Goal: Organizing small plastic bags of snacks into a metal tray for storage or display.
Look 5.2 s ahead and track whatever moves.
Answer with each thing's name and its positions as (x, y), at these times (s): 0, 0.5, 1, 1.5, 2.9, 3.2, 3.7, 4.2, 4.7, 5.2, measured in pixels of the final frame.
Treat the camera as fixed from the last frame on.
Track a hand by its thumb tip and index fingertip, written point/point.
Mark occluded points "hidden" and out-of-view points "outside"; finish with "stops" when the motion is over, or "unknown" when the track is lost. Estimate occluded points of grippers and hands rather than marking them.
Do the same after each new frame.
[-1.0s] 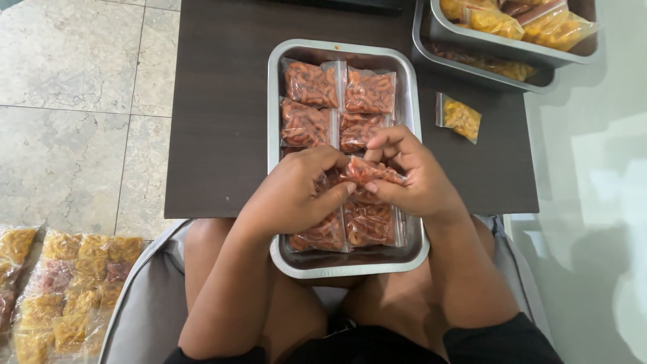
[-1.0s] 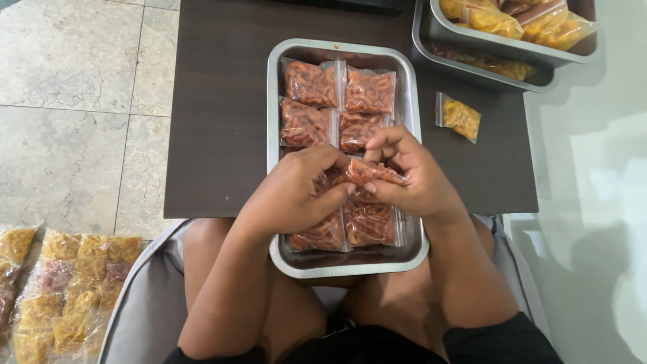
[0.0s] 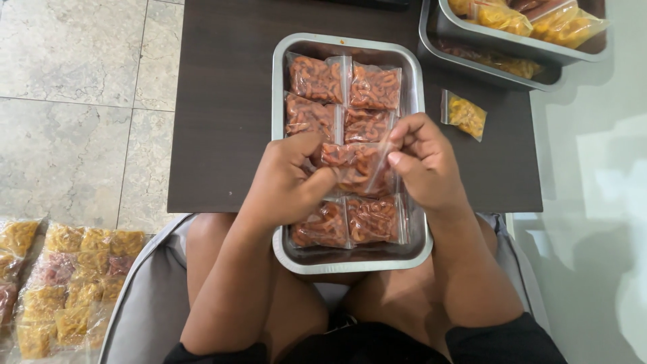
small zip bag of red-orange snacks: (356, 168) (357, 169) (371, 169) (353, 180) (370, 165) (364, 177) (347, 172) (363, 175) (352, 167) (351, 201)
left hand: (325, 168)/(314, 173) (329, 177)/(337, 178) (354, 180)/(345, 173) (357, 186)/(345, 148) (355, 196)/(337, 184) (341, 188)/(359, 172) (346, 162)/(336, 111) (365, 199)/(364, 131) (345, 182)/(348, 110) (353, 181)/(329, 92)
right hand: (393, 150)/(398, 131) (364, 177)/(361, 152) (372, 173)/(374, 164) (359, 203)/(357, 179) (376, 199)/(370, 139) (362, 200)/(371, 182) (351, 221)/(339, 175) (380, 173)/(393, 164) (373, 178)/(398, 99) (362, 202)/(372, 190)

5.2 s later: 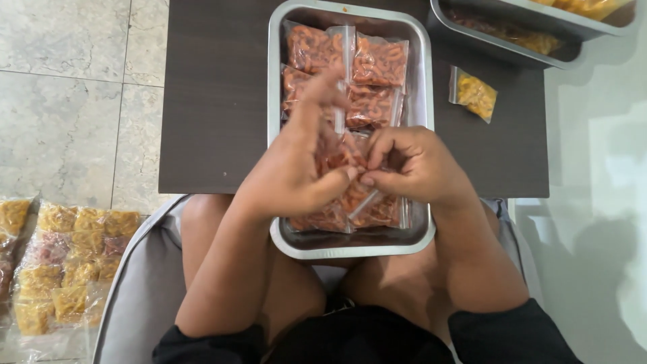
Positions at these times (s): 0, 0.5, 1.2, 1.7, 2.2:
small zip bag of red-orange snacks: (351, 182) (322, 208) (317, 209) (310, 207) (327, 209)
left hand: (353, 160)/(328, 60) (292, 114)/(293, 44) (301, 115)/(292, 46) (308, 113)/(313, 55) (321, 115)/(328, 67)
right hand: (362, 183)/(373, 171) (342, 215)/(338, 200) (310, 225)/(309, 211) (318, 234)/(304, 222) (499, 49)/(482, 60)

